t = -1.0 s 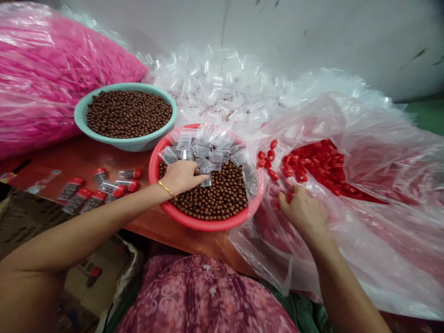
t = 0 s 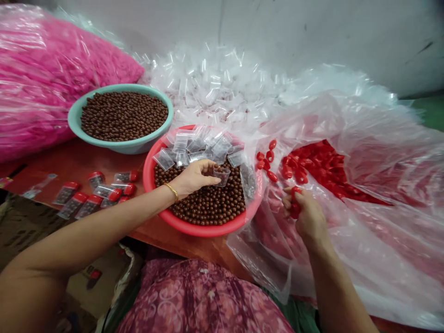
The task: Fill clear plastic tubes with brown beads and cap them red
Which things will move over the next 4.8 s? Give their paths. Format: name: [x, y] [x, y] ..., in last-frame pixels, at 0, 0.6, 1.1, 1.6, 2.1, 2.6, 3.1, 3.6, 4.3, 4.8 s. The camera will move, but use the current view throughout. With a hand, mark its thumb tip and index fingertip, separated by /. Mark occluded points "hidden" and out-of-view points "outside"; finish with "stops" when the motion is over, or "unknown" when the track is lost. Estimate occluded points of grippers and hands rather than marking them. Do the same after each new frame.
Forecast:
clear plastic tube: [221, 176] [221, 177] [220, 178] [214, 177] [209, 177] [206, 177] [216, 182] [223, 197] [156, 187] hidden
red plastic cap: [296, 196] [236, 173] [240, 171] [225, 165] [212, 177] [208, 178] [221, 183] [229, 196] [161, 182] hidden
left hand: [221, 181]/[220, 172] [220, 188]/[226, 174] [224, 185]/[227, 178] [224, 188]/[221, 182] [216, 191]/[221, 182] [212, 190]/[215, 184] [223, 196]/[221, 193] [226, 206]/[222, 200] [165, 188]/[161, 186] [141, 173]/[135, 177]
right hand: [292, 191]/[284, 192] [227, 184]/[224, 173] [239, 167]/[233, 165] [229, 167]/[225, 160] [219, 192]/[215, 170] [216, 193]/[215, 171] [227, 201]/[225, 178] [239, 163]/[221, 157] [262, 159]/[249, 157] [270, 169]/[272, 169]

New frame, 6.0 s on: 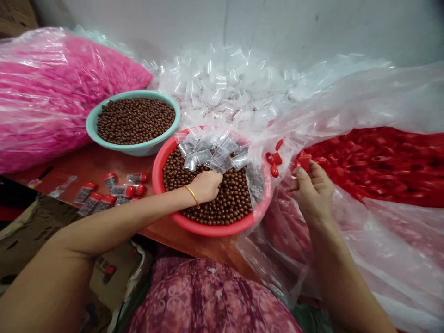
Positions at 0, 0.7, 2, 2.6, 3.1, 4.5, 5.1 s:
clear plastic tube: [196, 162] [217, 177] [221, 198] [118, 187] [202, 202] hidden [103, 207]
red plastic cap: [278, 167] [265, 169] [233, 197] [126, 179] [214, 196] hidden [115, 201]
red plastic cap: hidden hidden hidden hidden hidden [271, 160] [280, 170]
left hand: [214, 185]/[215, 185] [227, 183]/[224, 175] [225, 208]/[224, 202] [146, 183]/[139, 184] [207, 210]/[203, 207] [153, 186]/[150, 182] [218, 177]/[216, 170]

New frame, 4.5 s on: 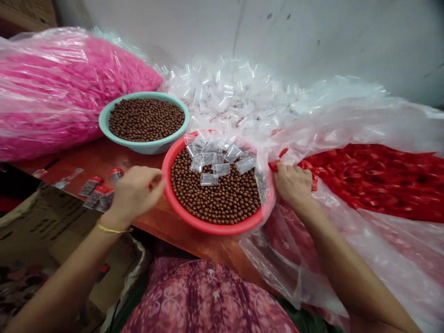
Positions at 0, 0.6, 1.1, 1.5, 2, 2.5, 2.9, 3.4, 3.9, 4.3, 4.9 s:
clear plastic tube: [221, 169] [226, 172] [227, 173] [228, 175] [230, 178] [225, 179] [223, 176] [222, 181] [225, 184] [224, 197] hidden
red plastic cap: [275, 166] [286, 176] [285, 177] [287, 177] [283, 167] [242, 167] [243, 170] [230, 176] [235, 183] [231, 198] hidden
left hand: [164, 181]/[159, 178] [225, 178]/[223, 172] [202, 187]/[202, 191] [224, 191]/[227, 193] [239, 192]/[235, 180] [236, 190]/[233, 181] [233, 189]/[230, 181] [233, 191]/[231, 186] [230, 196]/[226, 193] [227, 205]/[227, 198] [128, 187]/[125, 183]
right hand: [277, 172]/[279, 167] [285, 182]/[283, 178] [284, 182]/[282, 178] [286, 182]/[284, 179] [281, 175]/[271, 167] [238, 178]/[232, 166] [233, 178]/[235, 176] [235, 184]/[223, 166] [242, 170]/[225, 172] [224, 167]/[213, 148] [273, 164]/[277, 168]

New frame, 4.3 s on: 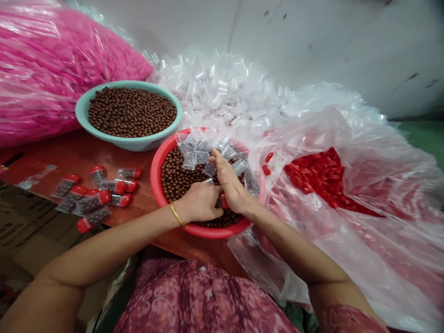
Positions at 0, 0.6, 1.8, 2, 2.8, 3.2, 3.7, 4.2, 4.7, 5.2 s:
clear plastic tube: [219, 201] hidden [87, 189] stops
red plastic cap: [225, 201] hidden [99, 181] stops
clear plastic tube: hidden [205, 186] [221, 177] [222, 180] [215, 189] [224, 197] [215, 201] [94, 200] hidden hidden
red plastic cap: hidden [270, 161] [282, 172] [254, 169] [224, 189] [234, 196] [222, 202] [104, 194] hidden hidden
clear plastic tube: hidden hidden hidden hidden hidden hidden hidden [189, 161] [189, 160] [192, 185]
left hand: [220, 207]/[219, 199] [111, 188]/[108, 183] [223, 184]/[225, 176] [227, 186]/[229, 178] [231, 203]/[222, 193] [227, 204]/[222, 198] [218, 203]/[219, 195] [104, 198]/[96, 200] [176, 161]/[184, 161] [189, 182]/[183, 188]
right hand: [220, 169]/[208, 148] [265, 165]/[267, 169] [281, 169]/[287, 170] [256, 173]/[259, 173] [233, 205]/[227, 186] [248, 167]/[233, 168] [217, 169]/[206, 159] [287, 174]/[293, 172] [291, 178]/[296, 172] [294, 179]/[296, 176]

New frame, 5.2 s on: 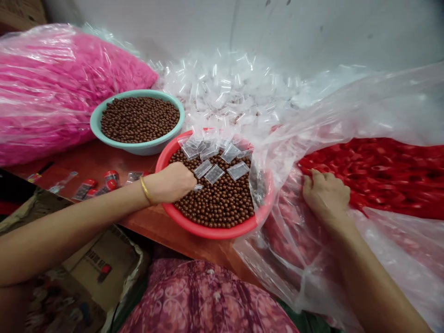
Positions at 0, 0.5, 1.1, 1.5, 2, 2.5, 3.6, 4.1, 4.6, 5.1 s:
clear plastic tube: [196, 186] [228, 182] [221, 179] [223, 181] [218, 179] [215, 185] [160, 181] [129, 188] [112, 186] [202, 212]
red plastic cap: hidden hidden [246, 155] [237, 163] [227, 175] [223, 186] [168, 177] [137, 183] [123, 176] [212, 207]
red plastic cap: hidden hidden hidden hidden hidden hidden hidden hidden [298, 184] [215, 176]
left hand: [192, 183]/[186, 190] [225, 187]/[225, 187] [227, 190]/[228, 183] [225, 193]/[226, 187] [222, 195]/[224, 186] [220, 200]/[224, 194] [173, 183]/[166, 184] [142, 189]/[134, 189] [147, 182]/[132, 186] [211, 220]/[208, 216]

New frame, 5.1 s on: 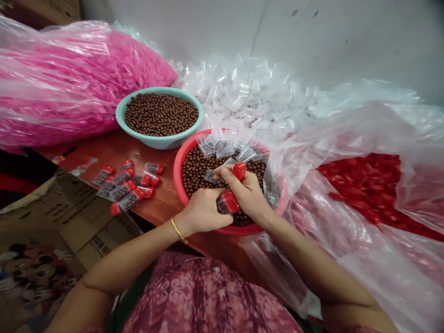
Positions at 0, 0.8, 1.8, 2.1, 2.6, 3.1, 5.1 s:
clear plastic tube: [223, 204] [155, 181] [127, 189] [127, 189] [127, 189] [127, 189] hidden
red plastic cap: [231, 202] [160, 177] [136, 185] stops
clear plastic tube: [212, 176] [212, 176] [230, 176] [235, 177] [233, 172] [235, 170] [130, 171]
red plastic cap: [239, 171] [293, 165] [315, 185] [297, 178] [267, 165] [250, 164] [134, 169]
left hand: [227, 214]/[224, 210] [171, 181]/[158, 186] [230, 184]/[228, 187] [235, 183]/[233, 183] [241, 183]/[246, 170] [240, 177]/[244, 172] [144, 166]/[139, 159]
right hand: [221, 170]/[214, 176] [270, 162]/[257, 166] [300, 186]/[289, 184] [284, 186]/[280, 186] [262, 173]/[260, 179] [253, 171]/[242, 160] [346, 200]/[343, 198]

